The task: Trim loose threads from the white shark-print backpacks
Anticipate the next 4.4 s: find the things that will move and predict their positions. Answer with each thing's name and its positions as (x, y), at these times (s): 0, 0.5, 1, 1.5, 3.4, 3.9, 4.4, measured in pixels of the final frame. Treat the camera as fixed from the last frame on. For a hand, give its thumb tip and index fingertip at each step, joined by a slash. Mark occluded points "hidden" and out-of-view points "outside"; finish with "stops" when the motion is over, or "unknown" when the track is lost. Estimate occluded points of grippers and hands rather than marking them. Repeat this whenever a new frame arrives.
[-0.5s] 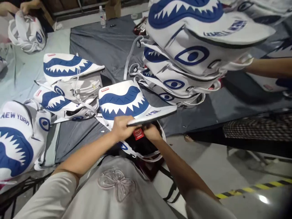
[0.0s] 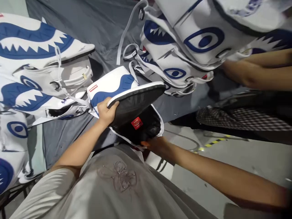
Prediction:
orange-handled thread trimming tool: (145, 144) (162, 136) (141, 121) (142, 123) hidden hidden (175, 109)
white shark-print backpack: (125, 106) (123, 103) (139, 105) (143, 108) (155, 125) (136, 120) (140, 120)
left hand: (119, 100)/(112, 108) (117, 97)/(112, 106) (121, 98)/(115, 105) (126, 98)/(117, 105) (140, 136)/(135, 130) (118, 122)/(110, 118) (116, 122)/(114, 119)
right hand: (142, 140)/(142, 139) (159, 134)/(163, 137) (136, 127)/(138, 125) (140, 126)/(142, 126) unknown

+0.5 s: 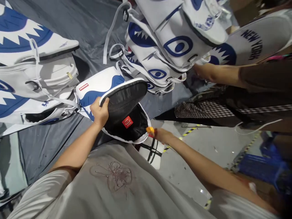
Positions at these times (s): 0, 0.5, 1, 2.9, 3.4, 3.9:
orange-handled thread trimming tool: (151, 131) (131, 119) (132, 121) hidden hidden (160, 105)
white shark-print backpack: (114, 103) (129, 104) (134, 107) (145, 122) (127, 118) (130, 118)
left hand: (107, 97)/(103, 106) (111, 98)/(105, 105) (117, 98)/(108, 105) (131, 134)/(127, 128) (109, 122)/(101, 119) (107, 123)/(105, 119)
right hand: (148, 129)/(152, 132) (127, 125)/(128, 123) (130, 124)/(132, 123) unknown

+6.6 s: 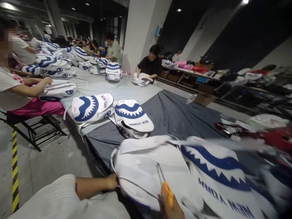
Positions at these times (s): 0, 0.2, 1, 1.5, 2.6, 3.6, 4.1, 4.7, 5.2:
orange-handled thread trimming tool: (167, 193) (164, 204) (177, 181) (153, 176) outside outside outside (144, 210) (142, 214)
white shark-print backpack: hidden (144, 169) (141, 169) (147, 173) (147, 171) (149, 173) (152, 176) (149, 161) (149, 162)
right hand: (153, 190)/(155, 186) (159, 204)/(160, 203) (170, 176)/(172, 187) (153, 172)/(155, 182) outside outside outside (139, 211)/(148, 218) (139, 212)/(144, 217)

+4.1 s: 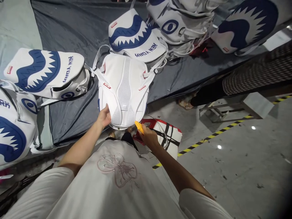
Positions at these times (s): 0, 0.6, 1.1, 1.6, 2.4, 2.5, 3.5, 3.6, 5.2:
orange-handled thread trimming tool: (139, 127) (137, 108) (138, 110) (143, 116) (134, 137) (133, 138) (143, 137) (150, 141) hidden
white shark-print backpack: (123, 90) (113, 86) (114, 86) (114, 86) (110, 89) (111, 90) (117, 91) (120, 87) (123, 82)
left hand: (107, 102)/(114, 104) (94, 100)/(104, 97) (100, 102)/(107, 102) (96, 104)/(107, 104) (101, 104)/(109, 103) (101, 105)/(108, 105) (122, 116)/(127, 102) (118, 104)/(116, 87) (125, 77)/(118, 83)
right hand: (139, 131)/(142, 126) (136, 111)/(141, 107) (136, 111)/(139, 110) (142, 120)/(145, 118) (135, 144)/(137, 142) (133, 143)/(135, 141) (141, 140)/(140, 136) (146, 144)/(143, 135) unknown

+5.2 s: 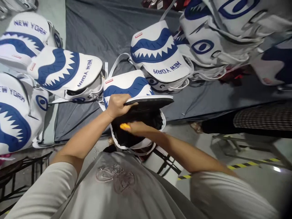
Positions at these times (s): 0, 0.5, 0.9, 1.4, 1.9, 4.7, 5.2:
orange-handled thread trimming tool: hidden (162, 122) (127, 130) (141, 119) (142, 118) hidden hidden
white shark-print backpack: (135, 106) (131, 109) (132, 107) (138, 99) (132, 103) (194, 16) (167, 30)
left hand: (137, 103)/(129, 105) (133, 95)/(126, 100) (139, 100)/(129, 104) (139, 87)/(131, 85) (120, 93)/(124, 87) (143, 55)/(137, 49) (98, 88)/(90, 86)

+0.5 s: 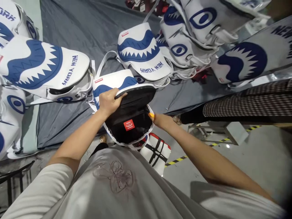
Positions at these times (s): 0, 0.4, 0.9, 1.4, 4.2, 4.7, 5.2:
orange-handled thread trimming tool: (151, 116) (120, 126) (132, 114) (133, 114) hidden hidden (150, 129)
white shark-print backpack: (124, 105) (126, 102) (131, 95) (124, 99) (177, 18) (155, 29) (155, 29)
white shark-print backpack: (46, 68) (46, 68) (46, 68) (46, 68) (46, 68) (54, 72) (62, 27)
left hand: (127, 91)/(119, 96) (133, 95)/(123, 100) (132, 82)/(124, 81) (112, 90)/(116, 83) (134, 51)/(128, 45) (87, 84)/(78, 82) outside
right hand: (150, 116)/(155, 119) (126, 128)/(128, 123) (130, 118)/(133, 116) (132, 117)/(133, 116) unknown

